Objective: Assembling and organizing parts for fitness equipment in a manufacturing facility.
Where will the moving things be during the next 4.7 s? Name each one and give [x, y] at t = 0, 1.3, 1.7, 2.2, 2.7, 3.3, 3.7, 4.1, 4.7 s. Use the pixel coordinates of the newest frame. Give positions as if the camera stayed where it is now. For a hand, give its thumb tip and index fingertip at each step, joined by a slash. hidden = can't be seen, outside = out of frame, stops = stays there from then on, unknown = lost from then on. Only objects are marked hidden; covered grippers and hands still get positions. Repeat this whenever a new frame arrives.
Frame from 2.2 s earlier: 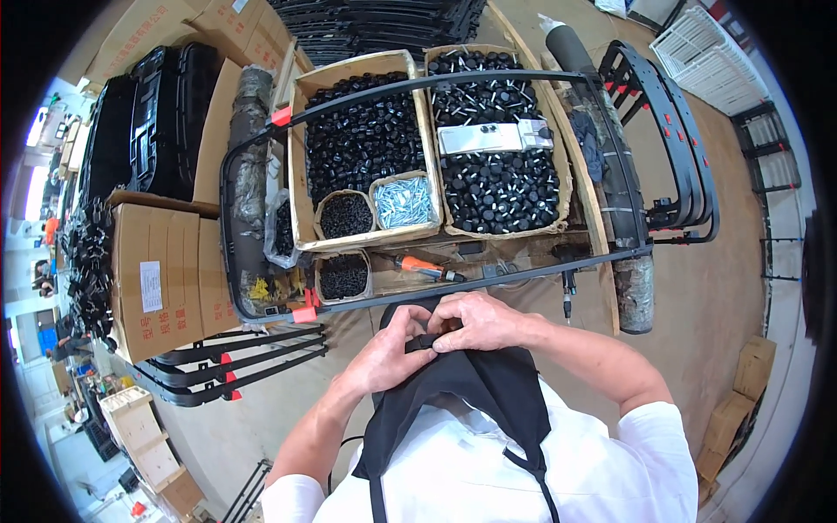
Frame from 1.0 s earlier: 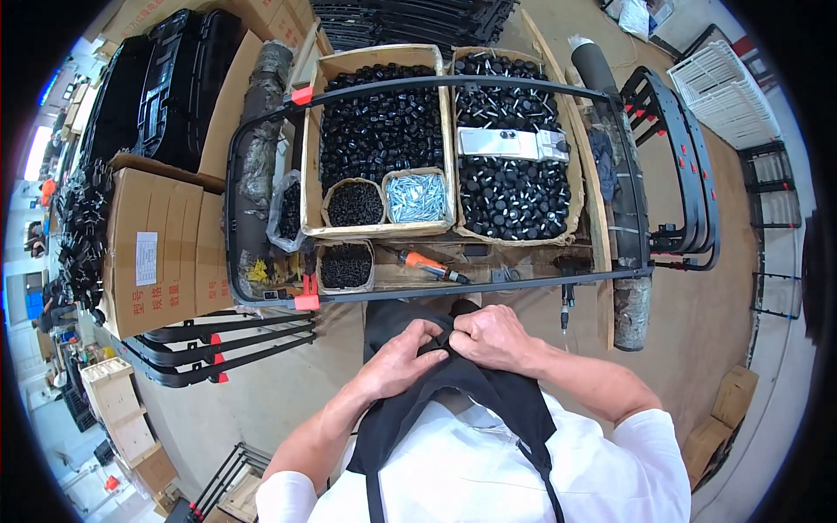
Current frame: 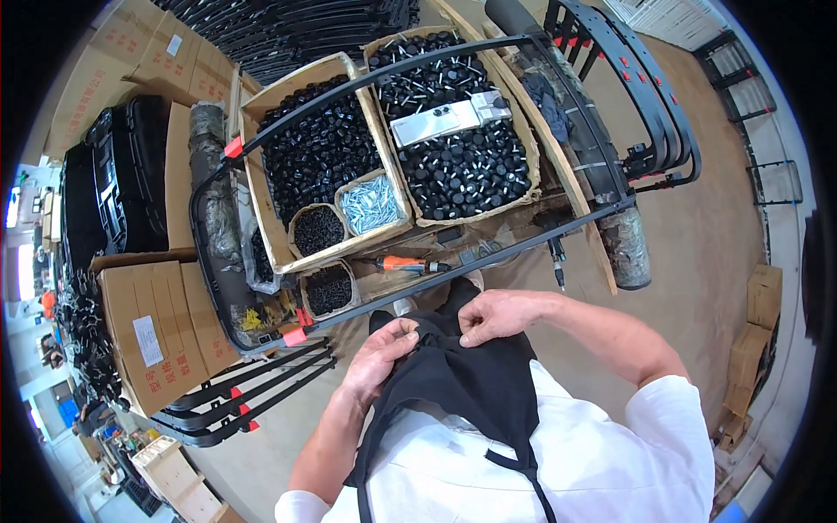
pneumatic drill: [556, 248] [556, 248] [556, 248] [556, 248] [556, 248] [556, 248] [556, 248] [556, 248] [595, 235]
left hand: [419, 333]/[421, 331] [426, 346]/[426, 346] [409, 338]/[404, 327] [406, 334]/[408, 331] [423, 434]/[423, 432] [386, 441]/[387, 440] [377, 428]/[378, 426] [369, 386]/[369, 388] [514, 247]/[516, 245]
right hand: [466, 344]/[475, 338] [498, 322]/[512, 323] [500, 325]/[507, 330] [517, 317]/[516, 312] [565, 346]/[558, 343] [525, 376]/[519, 371] [516, 368]/[508, 364] [544, 342]/[544, 341] [535, 236]/[551, 232]

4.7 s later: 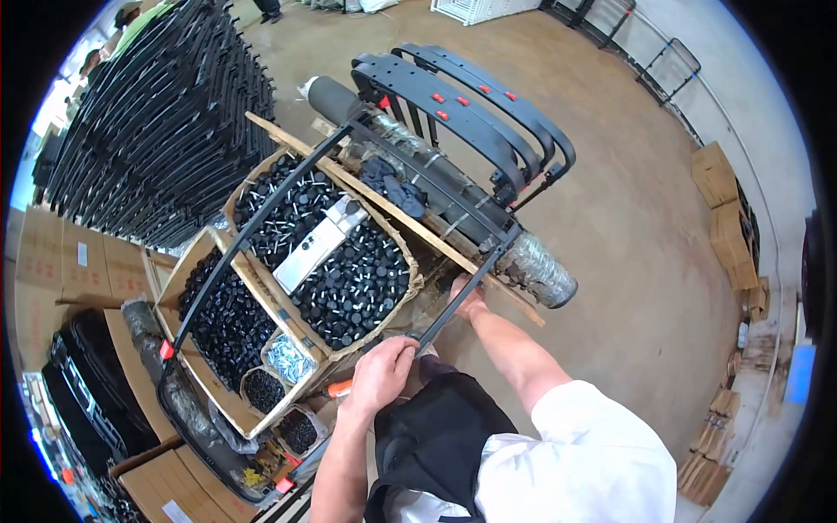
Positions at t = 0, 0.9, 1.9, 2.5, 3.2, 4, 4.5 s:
pneumatic drill: [486, 287] [532, 233] [528, 235] [553, 224] [324, 79] [324, 88] [336, 93]
left hand: [406, 352]/[409, 346] [546, 202]/[544, 212] [540, 207]/[542, 213] [561, 192]/[560, 201] [317, 56]/[328, 65] [316, 66]/[327, 74] [327, 69]/[337, 78]
right hand: [449, 297]/[463, 283] [538, 252]/[544, 242] [533, 260]/[540, 265] [538, 246]/[546, 244] [330, 91]/[343, 100] [333, 98]/[347, 107] [342, 105]/[358, 114]

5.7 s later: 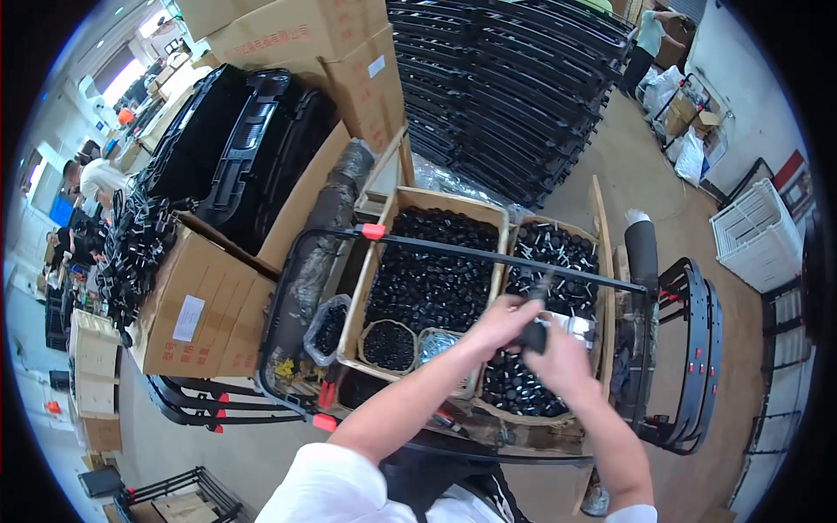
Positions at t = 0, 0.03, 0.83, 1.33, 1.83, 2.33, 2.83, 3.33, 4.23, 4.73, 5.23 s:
pneumatic drill: [534, 329] [510, 332] [356, 307] [358, 299] [358, 293] [354, 299] [351, 307] [364, 306] [373, 300] [377, 291] [377, 298]
left hand: [547, 295]/[536, 299] [515, 306]/[508, 313] [354, 294]/[353, 303] [358, 284]/[353, 295] [362, 277]/[348, 283] [361, 283]/[346, 287] [359, 292]/[344, 295] [373, 293]/[354, 296] [379, 286]/[360, 284] stops
right hand: [538, 348]/[552, 315] [509, 356]/[522, 319] [364, 333]/[366, 297] [365, 326]/[369, 288] [364, 323]/[368, 290] [361, 325]/[361, 302] [360, 335]/[362, 311] [371, 337]/[382, 308] [377, 329]/[388, 290] [378, 325]/[380, 295] [381, 329]/[380, 300]

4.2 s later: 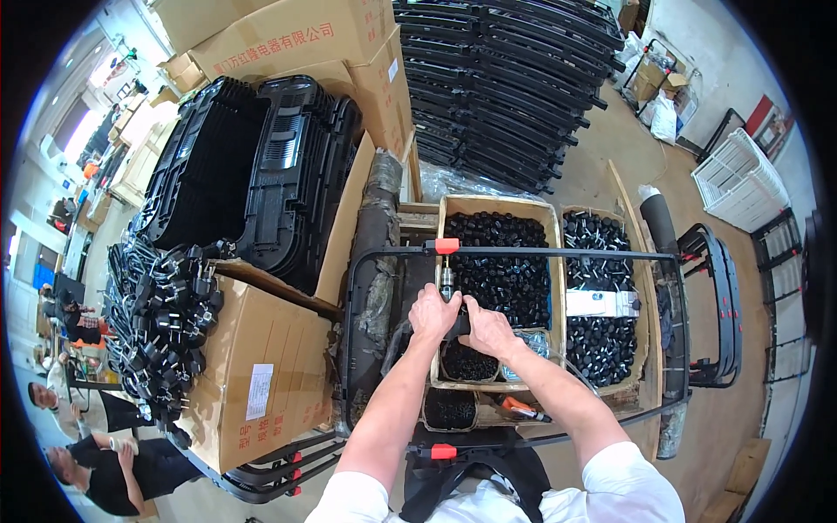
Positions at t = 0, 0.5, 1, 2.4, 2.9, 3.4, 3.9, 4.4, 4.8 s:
pneumatic drill: [454, 310] [456, 300] [457, 307] [432, 483] [430, 478] [431, 474] [428, 476] [431, 483] [442, 482]
left hand: [458, 295]/[435, 296] [464, 290]/[439, 289] [462, 292]/[437, 291] [433, 470]/[430, 473] [433, 464]/[425, 466] [431, 461]/[428, 462] [431, 466]/[425, 464] [438, 472]/[434, 475] [446, 470]/[442, 472]
right hand: [463, 339]/[468, 298] [465, 334]/[461, 304] [467, 338]/[462, 309] [449, 499]/[445, 478] [441, 499]/[447, 474] [440, 496]/[444, 475] [440, 497]/[441, 485] [446, 505]/[447, 489] [455, 501]/[458, 480]

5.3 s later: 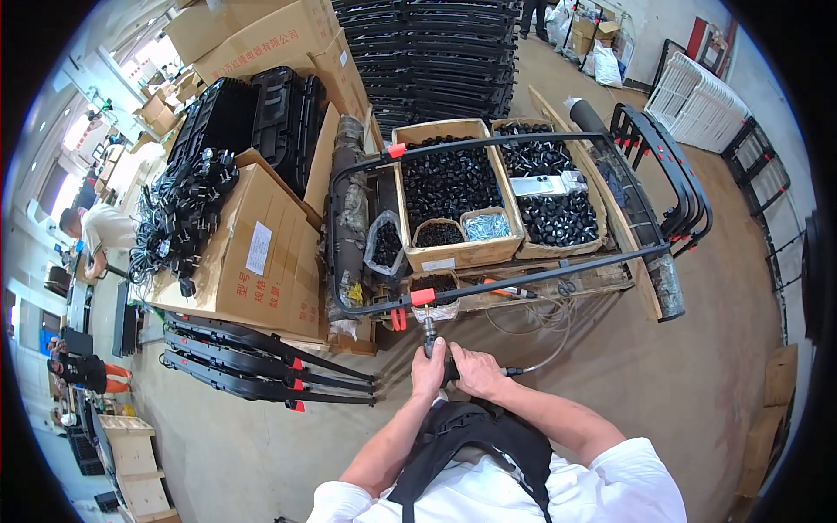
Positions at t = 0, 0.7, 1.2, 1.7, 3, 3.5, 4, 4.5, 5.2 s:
pneumatic drill: [438, 358] [437, 358] [438, 363] [590, 300] hidden hidden hidden [599, 287] [599, 287]
black threaded foot knob: hidden hidden hidden hidden [566, 243] [599, 233] [641, 261] [660, 265] [659, 259]
left hand: [440, 338]/[438, 352] [440, 340]/[438, 352] [439, 352]/[444, 362] [531, 287]/[529, 286] [583, 137]/[578, 133] [589, 131]/[588, 127] [590, 140]/[595, 136] [588, 136]/[594, 136] [596, 136]/[597, 133]
right hand: [453, 384]/[455, 346] [456, 379]/[453, 361] [462, 390]/[456, 367] [583, 318]/[597, 303] [570, 242]/[568, 243] [610, 226]/[603, 225] [647, 257]/[645, 252] [664, 264]/[663, 255] [657, 254]/[663, 254]

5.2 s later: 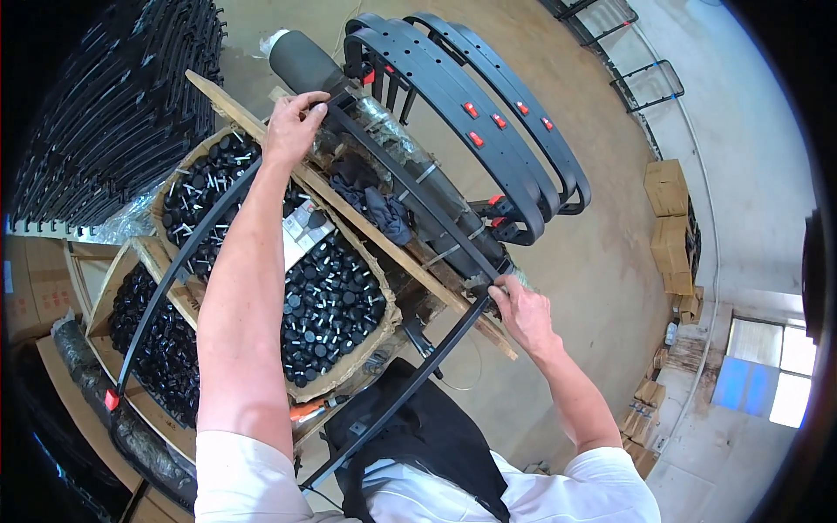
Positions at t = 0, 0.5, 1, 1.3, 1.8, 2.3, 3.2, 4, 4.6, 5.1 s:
black threaded foot knob: [497, 290] [496, 292] [500, 291] [498, 291] [497, 292] [498, 289] [489, 289] [486, 302] [483, 316] [483, 316]
left hand: [320, 107]/[324, 95] [324, 109]/[326, 95] [324, 111]/[326, 97] [325, 107]/[320, 93] [325, 112]/[324, 95] [320, 110]/[329, 95] [338, 110]/[309, 82] [276, 147]/[263, 114] [318, 452]/[315, 445] [305, 421]/[301, 414]
right hand: [493, 297]/[503, 287] [494, 305]/[514, 301] [502, 304]/[513, 293] [496, 287]/[516, 297] [498, 310]/[518, 303] [521, 309]/[522, 304] [491, 297]/[506, 291] [478, 261]/[490, 259] [337, 98]/[342, 89] [326, 81]/[353, 80]

